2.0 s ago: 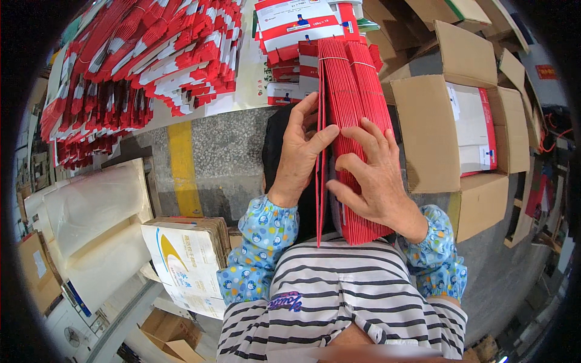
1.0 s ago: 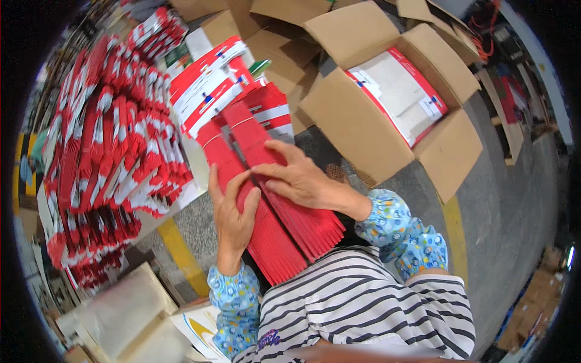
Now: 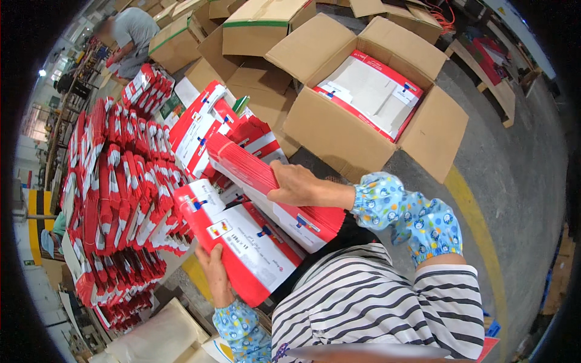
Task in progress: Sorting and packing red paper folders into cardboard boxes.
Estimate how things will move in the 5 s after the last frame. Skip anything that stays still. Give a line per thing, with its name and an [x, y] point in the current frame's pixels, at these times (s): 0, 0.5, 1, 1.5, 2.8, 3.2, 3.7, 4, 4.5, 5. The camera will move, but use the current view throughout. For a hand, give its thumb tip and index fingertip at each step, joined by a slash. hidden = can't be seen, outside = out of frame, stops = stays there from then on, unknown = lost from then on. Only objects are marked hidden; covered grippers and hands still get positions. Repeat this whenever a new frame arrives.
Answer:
banded bundle of red and white folders: [238, 243] [253, 234] [278, 271] [275, 276] [355, 104] [350, 107] [349, 103] [346, 103] [355, 102] [355, 102]
banded bundle of red and white folders: [277, 192] [161, 213] [241, 219] [258, 206] [391, 87] [389, 93] [388, 88] [385, 85] [390, 83] [378, 83]
banded bundle of red and white folders: [259, 141] [259, 141] [259, 141] [259, 141] [259, 141] [259, 141] [259, 141] [259, 141] [259, 141] [249, 162]
left hand: [215, 246]/[202, 237] [219, 274]/[205, 262] [207, 265]/[223, 248] [216, 260]/[225, 253] [357, 65]/[346, 67] [352, 70]/[338, 74] [340, 86]/[345, 65] [337, 76]/[344, 64] [196, 172]/[184, 166] [241, 211]/[219, 200]
right hand: [271, 192]/[278, 173] [189, 149]/[144, 140] [281, 180]/[278, 179] [284, 179]/[289, 171] [419, 101]/[419, 107] [415, 110]/[427, 110] [405, 108]/[414, 99] [372, 129]/[376, 121] [385, 116]/[388, 105] [290, 156]/[297, 138]

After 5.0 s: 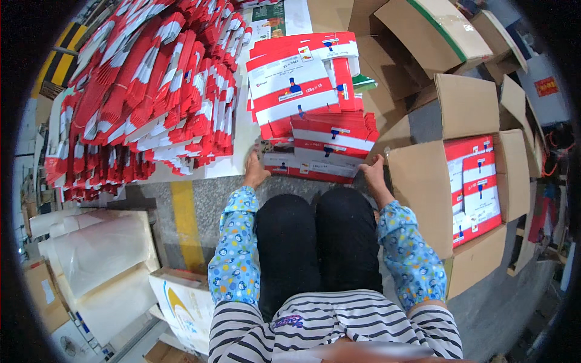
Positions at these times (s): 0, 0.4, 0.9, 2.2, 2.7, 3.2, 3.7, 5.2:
banded bundle of red and white folders: [327, 150] [329, 148] [315, 155] [302, 83] [298, 84] [299, 80] [295, 79] [293, 305]
banded bundle of red and white folders: [292, 86] [292, 86] [292, 86] [292, 86] [296, 42] [297, 37] [294, 27] [451, 347]
left hand: [271, 174]/[256, 147] [277, 168]/[270, 157] [253, 183]/[252, 176] [245, 105]/[245, 104] [244, 107]/[243, 106] [244, 109]/[244, 107] [234, 120]/[234, 114] [248, 221]/[256, 195]
right hand: [358, 165]/[375, 153] [358, 158]/[365, 146] [358, 159]/[361, 149] [326, 67]/[326, 70] [342, 45]/[353, 52] [333, 32]/[341, 40] [344, 24]/[350, 29] unknown

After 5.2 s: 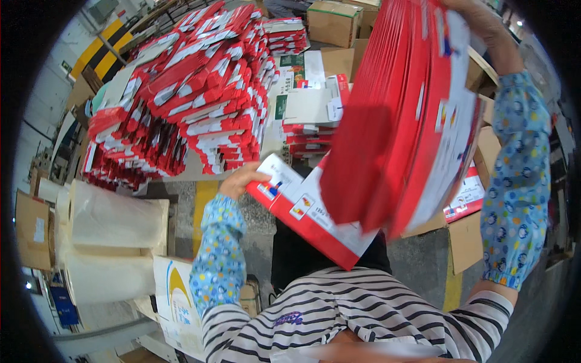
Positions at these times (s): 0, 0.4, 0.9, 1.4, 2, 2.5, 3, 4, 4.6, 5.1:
banded bundle of red and white folders: [313, 211] [277, 196] [277, 228] [275, 230] [278, 228] [277, 228] [278, 232] [281, 238] stops
banded bundle of red and white folders: [413, 123] [328, 194] [319, 210] [318, 209] [315, 213] [320, 211] [318, 208] [315, 212] [324, 213] [320, 211]
grey-backed red folder bundle: [310, 104] [310, 104] [310, 104] [310, 104] [310, 104] [308, 109] [306, 113] [315, 99] [316, 90] [307, 96]
left hand: [276, 176]/[282, 164] [274, 168]/[282, 159] [260, 177]/[261, 160] [249, 187]/[246, 176] [262, 187]/[249, 180] [258, 187]/[243, 181] [255, 189]/[242, 183] [255, 188]/[243, 184] [256, 189]/[240, 188] [253, 190]/[237, 188]
right hand: [460, 5]/outside [289, 141]/[279, 130] [267, 160]/[264, 158] [270, 161]/[265, 160] [265, 164]/[261, 162] [333, 102]/[341, 104] [328, 118]/[335, 123] [326, 97]/[339, 94] [346, 71]/[344, 74] [343, 77]/[338, 79]

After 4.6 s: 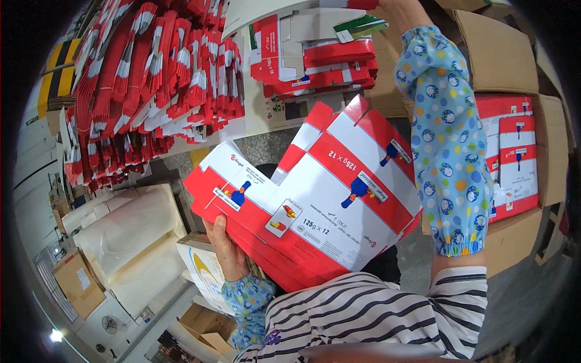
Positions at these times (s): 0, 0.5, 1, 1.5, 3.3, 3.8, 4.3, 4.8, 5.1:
banded bundle of red and white folders: [268, 263] [263, 265] [268, 262] [264, 263] [256, 232] [250, 207] [244, 196] [240, 183] [241, 191]
banded bundle of red and white folders: [322, 209] [315, 209] [326, 206] [320, 206] [308, 207] [301, 201] [302, 202] [305, 189] [303, 198]
grey-backed red folder bundle: [290, 7] [281, 18] [307, 18] [302, 39] [281, 50] stops
left hand: [218, 216]/[209, 198] [215, 218]/[206, 201] [220, 213]/[210, 195] [220, 214]/[210, 196] [235, 196]/[223, 180] [230, 187]/[226, 176] [237, 192]/[241, 176] [228, 177]/[231, 163] [221, 187]/[200, 187]
right hand: outside outside [353, 4]/[357, 7] [343, 34]/[353, 32] [263, 170]/[286, 154] [253, 160]/[276, 141] [243, 169]/[269, 144] [250, 141]/[287, 118] [246, 149]/[279, 125]

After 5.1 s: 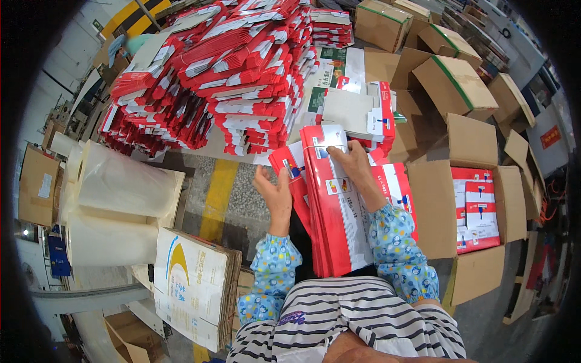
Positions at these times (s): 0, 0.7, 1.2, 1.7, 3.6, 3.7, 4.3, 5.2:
banded bundle of red and white folders: [297, 181] [300, 187] [304, 216] [292, 201] [327, 193] [328, 193] [333, 194] [333, 203]
banded bundle of red and white folders: [343, 200] [351, 194] [337, 206] [322, 179] [358, 201] [357, 200] [381, 204] [365, 206]
left hand: [285, 171]/[263, 165] [331, 179]/[323, 172] [304, 192]/[302, 188] [300, 169]/[272, 141] [345, 198]/[332, 186] [346, 198]/[334, 186] [346, 220]/[321, 176] [348, 207]/[328, 176]
right hand: [329, 147]/[343, 148] [334, 140]/[348, 139] [312, 164]/[327, 157] [300, 114]/[322, 101] [344, 234]/[375, 193] [343, 233]/[375, 192] [367, 231]/[402, 198] [354, 215]/[377, 178]

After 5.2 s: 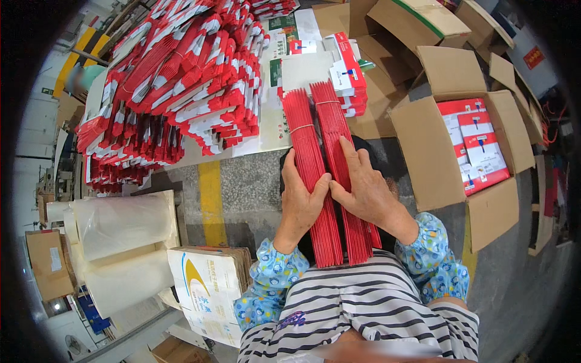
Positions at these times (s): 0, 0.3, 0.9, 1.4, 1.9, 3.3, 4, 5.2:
banded bundle of red and white folders: [311, 177] [309, 176] [307, 176] [306, 168] [303, 171] [301, 171] stops
banded bundle of red and white folders: [343, 172] [340, 170] [336, 175] [334, 169] [333, 168] [326, 166] stops
left hand: [325, 178]/[295, 151] [314, 127]/[284, 102] [327, 89]/[329, 88] [320, 85]/[320, 81] [312, 146]/[285, 124] [339, 169]/[304, 126] [331, 173]/[298, 127] [336, 175]/[300, 126]
right hand: [334, 186]/[348, 138] [329, 184]/[351, 133] [327, 211]/[350, 157] [328, 215]/[348, 162] [333, 191]/[347, 150] [334, 192]/[335, 156] [350, 188]/[350, 156] [339, 207]/[352, 197]

